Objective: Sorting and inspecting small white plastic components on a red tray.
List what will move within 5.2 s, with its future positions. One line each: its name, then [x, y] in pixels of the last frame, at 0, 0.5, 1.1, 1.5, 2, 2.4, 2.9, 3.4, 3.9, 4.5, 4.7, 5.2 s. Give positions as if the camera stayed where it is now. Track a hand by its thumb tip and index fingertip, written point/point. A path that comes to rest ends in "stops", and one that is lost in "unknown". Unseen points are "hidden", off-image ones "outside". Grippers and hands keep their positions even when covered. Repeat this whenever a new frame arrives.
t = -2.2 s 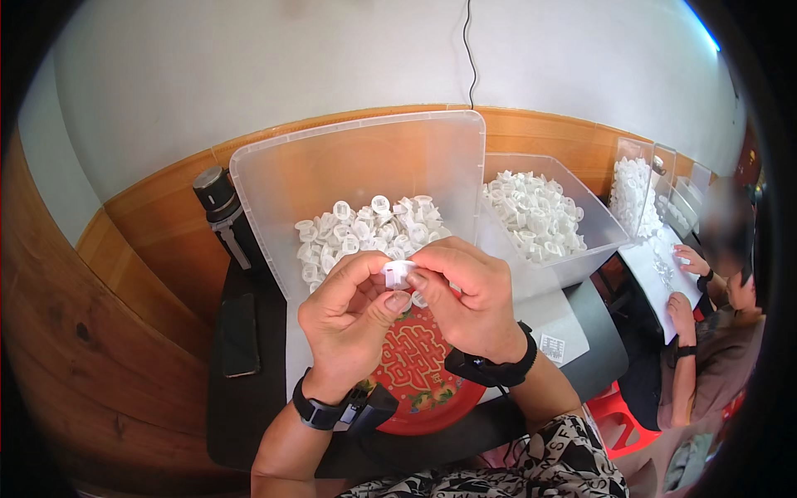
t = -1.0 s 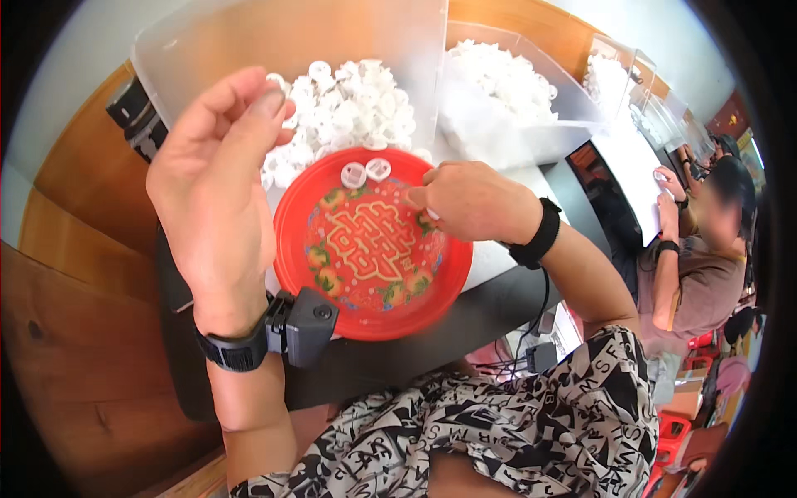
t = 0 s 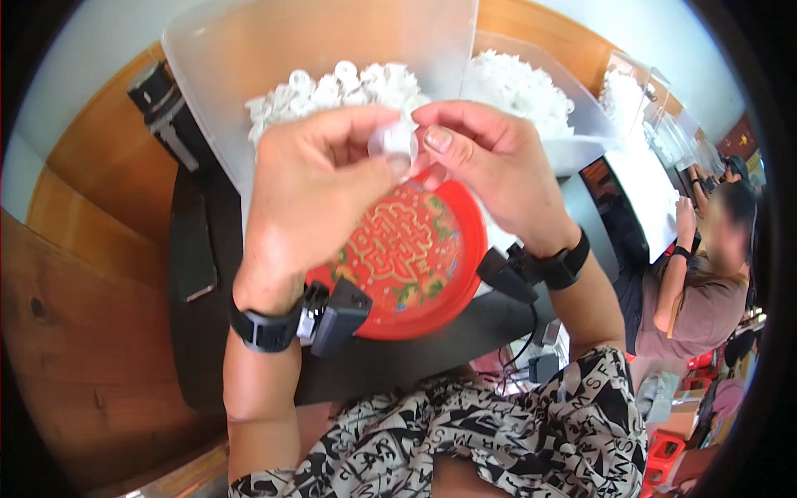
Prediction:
small white plastic cap: [394, 144] [358, 117] [362, 115] [367, 120] [353, 106] [354, 108] [370, 108] [363, 107] stops
left hand: [400, 161]/[404, 126] [370, 124]/[365, 85] [364, 128]/[361, 86] [368, 135]/[362, 88] [358, 123]/[348, 76] [362, 127]/[344, 85] [374, 135]/[360, 81] [345, 117]/[352, 86] [350, 117]/[356, 106] [348, 118]/[349, 111] stops
right hand: [422, 154]/[413, 143] [387, 306]/[390, 297] [370, 300]/[368, 295] [366, 304]/[361, 290] [385, 260]/[382, 258] [435, 89]/[422, 89] [406, 92]/[391, 92] [403, 101]/[385, 91] [414, 100]/[409, 90] [396, 109]/[400, 106] stops

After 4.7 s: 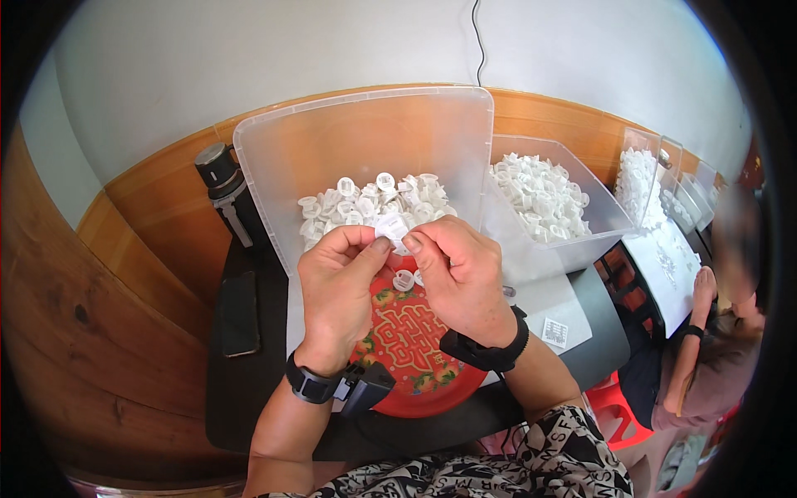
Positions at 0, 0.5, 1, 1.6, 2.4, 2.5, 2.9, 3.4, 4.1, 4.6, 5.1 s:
small white plastic cap: [392, 233] [391, 233] [391, 232] [391, 235] [401, 240] [400, 241] [400, 239] stops
left hand: [382, 241]/[383, 235] [381, 243]/[382, 238] [381, 244]/[384, 238] [383, 248]/[382, 244] [386, 251]/[387, 244] [389, 250]/[389, 245] [408, 253]/[399, 241] [391, 241]/[404, 234] [380, 241]/[399, 232] [383, 241]/[401, 228] [408, 264]/[394, 234]
right hand: [413, 241]/[415, 237] [414, 240]/[419, 238] [416, 240]/[416, 236] [415, 242]/[417, 236] [417, 227]/[412, 231] [415, 230]/[409, 236] [418, 229]/[415, 233] [420, 225]/[415, 230] [417, 234]/[414, 241] [416, 235]/[414, 236] [425, 234]/[405, 220]

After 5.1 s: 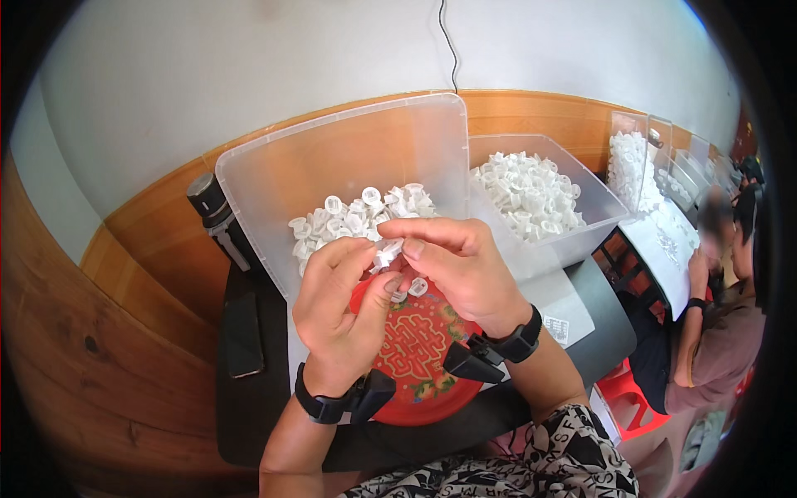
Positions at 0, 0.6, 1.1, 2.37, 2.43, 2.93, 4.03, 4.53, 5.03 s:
small white plastic cap: [389, 253] [390, 258] [386, 261] [372, 250] [373, 249] [372, 248] [371, 250] [373, 251] [389, 256]
left hand: [393, 276]/[375, 249] [400, 282]/[378, 249] [373, 267]/[372, 252] [353, 255]/[356, 247] [355, 253]/[358, 247] [359, 255]/[362, 246] [357, 258]/[360, 252] [360, 261]/[361, 256] [371, 268]/[372, 255]
right hand: [407, 246]/[387, 233] [409, 242]/[384, 240] [399, 242]/[381, 254] [407, 262]/[400, 247] [407, 261]/[400, 247] [405, 262]/[399, 249] [404, 262]/[395, 251] [404, 265]/[394, 250] [416, 242]/[404, 226]

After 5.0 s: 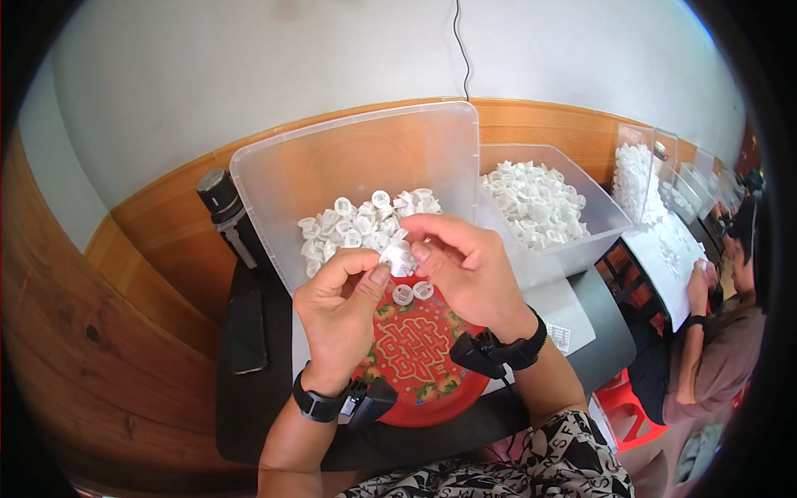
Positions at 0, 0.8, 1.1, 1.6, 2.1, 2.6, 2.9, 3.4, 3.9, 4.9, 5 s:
small white plastic cap: [397, 258] [397, 263] [394, 268] [423, 276] hidden hidden hidden hidden hidden hidden hidden
left hand: [379, 269]/[380, 257] [410, 290]/[388, 255] [405, 292]/[385, 259] [358, 259]/[349, 224] [313, 240]/[312, 213] [330, 255]/[337, 230] [421, 340]/[418, 308] [518, 446]/[537, 425] [510, 445]/[535, 406] [525, 430]/[546, 409] [525, 430]/[547, 409]
right hand: [423, 245]/[413, 230] [424, 260]/[411, 244] [419, 265]/[409, 252] [434, 268]/[433, 268] [412, 252]/[413, 232] [420, 276]/[432, 270] [414, 298]/[425, 289] [540, 255]/[546, 257] [671, 269]/[669, 274] [583, 235]/[579, 234] [585, 235]/[581, 234]

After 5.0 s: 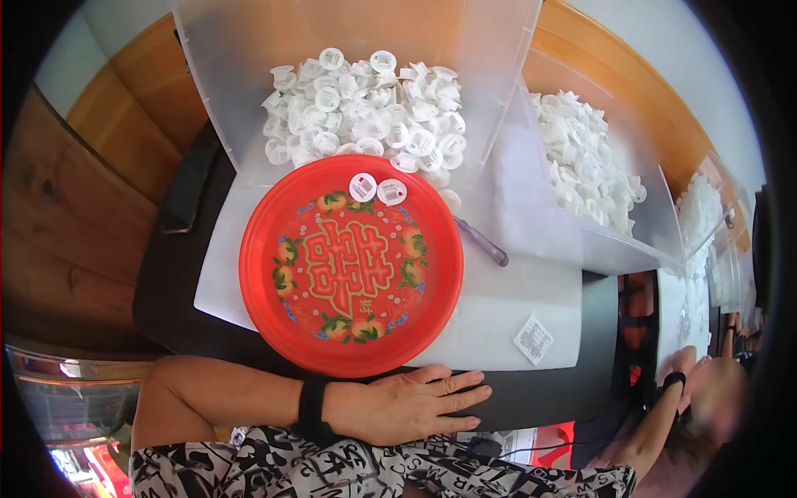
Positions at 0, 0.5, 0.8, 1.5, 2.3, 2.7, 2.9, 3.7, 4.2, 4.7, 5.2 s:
small white plastic cap: [392, 192] [392, 192] [392, 192] [392, 192] [398, 187] [399, 192] [359, 193] [347, 219] [343, 213] [332, 209] [309, 193]
left hand: [438, 428]/[475, 418] [434, 428]/[476, 416] [431, 427]/[475, 418] [425, 445]/[473, 420] [318, 159]/[334, 147] [327, 176]/[339, 163] [336, 200]/[352, 176] [330, 216]/[343, 214] [322, 207]/[337, 205] [310, 199]/[326, 196] [293, 185]/[310, 174]
right hand: [617, 232]/[613, 228] [648, 260]/[645, 256] [670, 272]/[666, 266] [546, 283]/[540, 276] [418, 192]/[411, 184] [409, 204]/[409, 197] [377, 214]/[375, 212] [416, 323]/[422, 322] [413, 319]/[418, 321] [386, 195]/[383, 199] [322, 192]/[319, 196]

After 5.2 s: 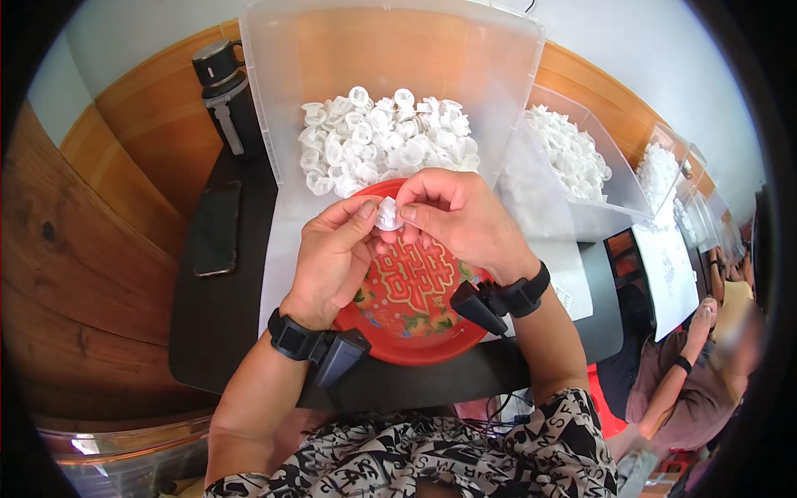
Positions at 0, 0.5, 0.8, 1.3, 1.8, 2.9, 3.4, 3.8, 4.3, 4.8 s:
left hand: [373, 209]/[384, 199] [373, 218]/[377, 200] [379, 220]/[381, 202] [389, 230]/[396, 211] [388, 223]/[396, 218] [388, 232]/[390, 198] [385, 231]/[388, 191] [372, 216]/[380, 185] [362, 208]/[382, 183] unknown
right hand: [406, 211]/[405, 214] [407, 208]/[396, 208] [410, 212]/[402, 209] [409, 220]/[412, 214] [407, 224]/[404, 217] [422, 214]/[413, 207] [417, 218]/[408, 207] [410, 216]/[404, 204] [410, 221]/[402, 208] [420, 224]/[418, 218]

